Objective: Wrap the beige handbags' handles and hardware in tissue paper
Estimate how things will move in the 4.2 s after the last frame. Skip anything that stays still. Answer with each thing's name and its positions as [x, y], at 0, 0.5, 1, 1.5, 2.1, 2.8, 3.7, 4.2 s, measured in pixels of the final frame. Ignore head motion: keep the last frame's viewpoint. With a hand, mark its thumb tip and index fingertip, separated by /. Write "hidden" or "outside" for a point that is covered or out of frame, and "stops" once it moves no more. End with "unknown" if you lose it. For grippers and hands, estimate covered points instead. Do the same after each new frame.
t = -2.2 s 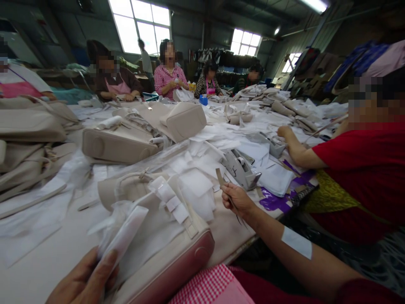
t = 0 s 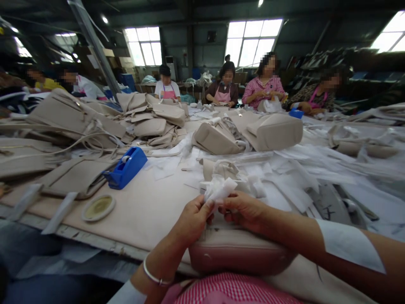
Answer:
beige handbag: [237, 232] [228, 241] [229, 234] [232, 234] stops
white tissue handle wrap: [218, 191] [217, 195] [220, 195] [210, 205] [210, 207] [213, 206] [212, 206] [210, 204]
left hand: [215, 201]/[216, 210] [216, 202]/[215, 211] [213, 201]/[214, 212] [218, 214]/[215, 220] [215, 216]/[217, 211] [222, 213]/[218, 218] [222, 216]/[221, 219] [222, 216]/[222, 219]
right hand: [217, 207]/[216, 202] [214, 202]/[213, 201] [236, 218]/[223, 215] [216, 218]/[217, 220] [215, 209]/[219, 216] [219, 211]/[209, 200] [217, 213]/[213, 212] [221, 212]/[223, 217]

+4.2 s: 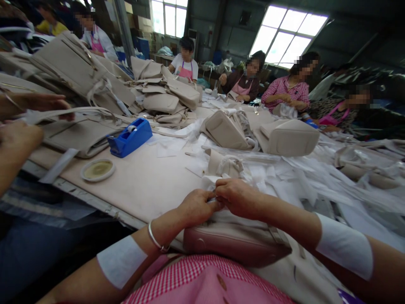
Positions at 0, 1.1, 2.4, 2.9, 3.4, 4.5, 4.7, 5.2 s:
beige handbag: [233, 224] [230, 229] hidden hidden [231, 210] [230, 221] [230, 224] [232, 224]
white tissue handle wrap: [213, 191] [215, 188] hidden hidden [223, 187] [223, 186] [221, 186] [225, 186]
piece of clear tape: hidden hidden hidden [381, 257] [364, 261] [221, 192] hidden hidden
right hand: [222, 201]/[224, 206] [224, 205]/[212, 197] unknown

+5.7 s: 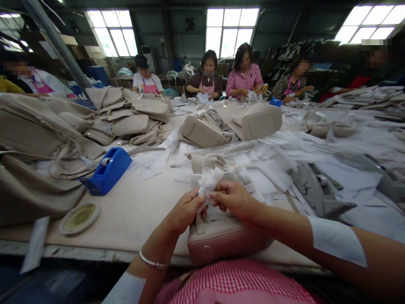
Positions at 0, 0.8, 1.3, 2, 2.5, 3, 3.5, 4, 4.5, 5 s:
beige handbag: [228, 218] [230, 215] [231, 212] [213, 208] [209, 203] [230, 198] [228, 218] [224, 219] [221, 220] [224, 217]
white tissue handle wrap: [211, 183] [211, 192] [201, 186] [193, 168] hidden hidden hidden hidden hidden hidden
left hand: [207, 195]/[210, 203] [212, 205]/[203, 202] [201, 189]/[203, 190] [186, 176]/[182, 174] [258, 172]/[256, 167] [208, 175]/[197, 164] [203, 195]/[203, 188] [205, 244]/[196, 229] [190, 232]/[189, 247] unknown
right hand: [210, 193]/[214, 198] [239, 182]/[234, 174] [243, 185]/[237, 188] [243, 172]/[229, 176] [244, 177]/[231, 186] [256, 180]/[246, 188] [212, 166]/[209, 151] [189, 176]/[196, 174] [186, 164]/[192, 169] [185, 166]/[184, 164]

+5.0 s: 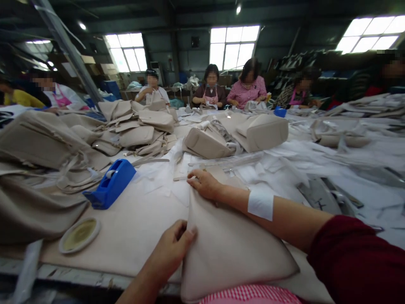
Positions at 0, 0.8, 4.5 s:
beige handbag: [231, 241] [214, 232] [215, 171]
right hand: [188, 182]/[187, 179] [247, 200]/[242, 192] [353, 175]/[358, 173]

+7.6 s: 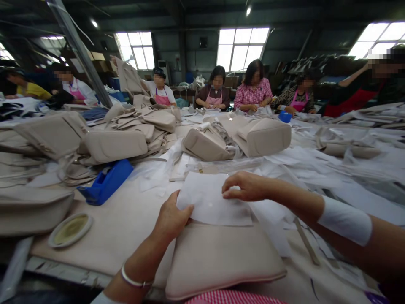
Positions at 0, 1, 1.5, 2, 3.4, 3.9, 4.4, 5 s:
beige handbag: [221, 241] [221, 241] [221, 241] [221, 241] [225, 234] [227, 234] [223, 238] [225, 238]
white tissue paper sheet: [214, 199] [216, 193] [211, 203] [216, 203] [223, 201] [228, 203] [224, 205] [225, 205]
left hand: [191, 204]/[183, 190] [220, 199]/[218, 185] [220, 205]/[215, 192] [226, 212]/[217, 193] [227, 216]/[218, 197] [228, 217]/[219, 197] [228, 217]/[219, 198] [220, 209]/[218, 193]
right hand: [224, 200]/[223, 197] [210, 216]/[202, 202] [217, 207]/[213, 188] [221, 202]/[216, 186] [201, 171]/[202, 163] [210, 181]/[202, 176] [203, 180]/[206, 180] [215, 192]/[211, 193]

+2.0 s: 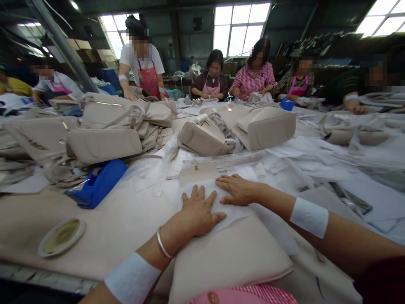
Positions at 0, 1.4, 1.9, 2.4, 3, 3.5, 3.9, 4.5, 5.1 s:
white tissue paper sheet: [215, 203] [223, 201] [228, 203] [225, 205] [225, 207] [212, 215] [217, 216] [222, 216] [214, 222]
left hand: [227, 214]/[216, 192] [228, 218]/[218, 195] [229, 219]/[219, 196] [228, 219]/[218, 196] [219, 212]/[218, 193] [201, 224]/[192, 201] [210, 236]/[208, 223] [233, 262]/[225, 225] [226, 258]/[219, 237]
right hand: [221, 202]/[216, 183] [198, 168]/[199, 159] [209, 180]/[199, 174] [201, 179]/[204, 179] [214, 192]/[210, 193] [218, 200]/[213, 197] [218, 197]/[216, 197] [211, 200]/[218, 201] [212, 207]/[216, 208]

